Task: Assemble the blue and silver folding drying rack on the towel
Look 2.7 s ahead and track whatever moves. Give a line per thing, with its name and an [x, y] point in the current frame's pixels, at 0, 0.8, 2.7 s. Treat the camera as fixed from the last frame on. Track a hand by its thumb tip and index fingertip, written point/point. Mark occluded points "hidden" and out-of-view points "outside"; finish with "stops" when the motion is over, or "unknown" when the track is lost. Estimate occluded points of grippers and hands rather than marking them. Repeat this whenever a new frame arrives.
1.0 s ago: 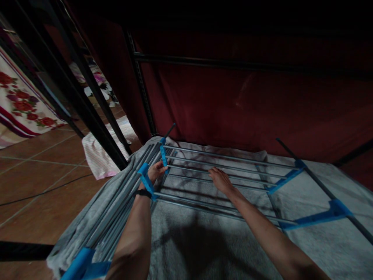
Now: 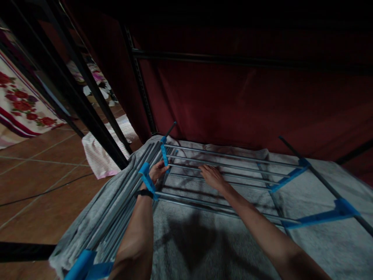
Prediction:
right hand: [201, 173]/[197, 169] [174, 167]/[169, 167] [178, 169]/[178, 166]

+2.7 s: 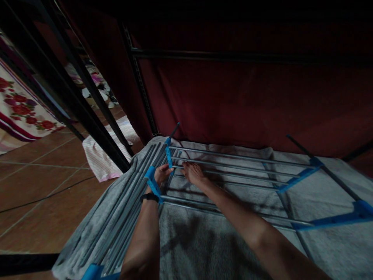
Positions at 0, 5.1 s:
right hand: [182, 171]/[182, 168] [286, 177]/[287, 178]

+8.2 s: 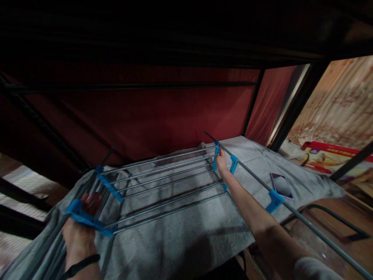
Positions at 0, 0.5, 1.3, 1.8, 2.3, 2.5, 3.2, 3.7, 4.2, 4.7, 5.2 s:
left hand: [86, 204]/[83, 204] [87, 225]/[101, 223] [94, 216]/[90, 212] [101, 217]/[95, 212] unknown
right hand: [216, 157]/[217, 146] [215, 175]/[213, 167] [229, 183]/[233, 171] [229, 186]/[232, 171] [232, 195]/[232, 185] [230, 199]/[227, 188] [228, 194]/[226, 188] [227, 192]/[226, 188] [228, 192]/[226, 190] stops

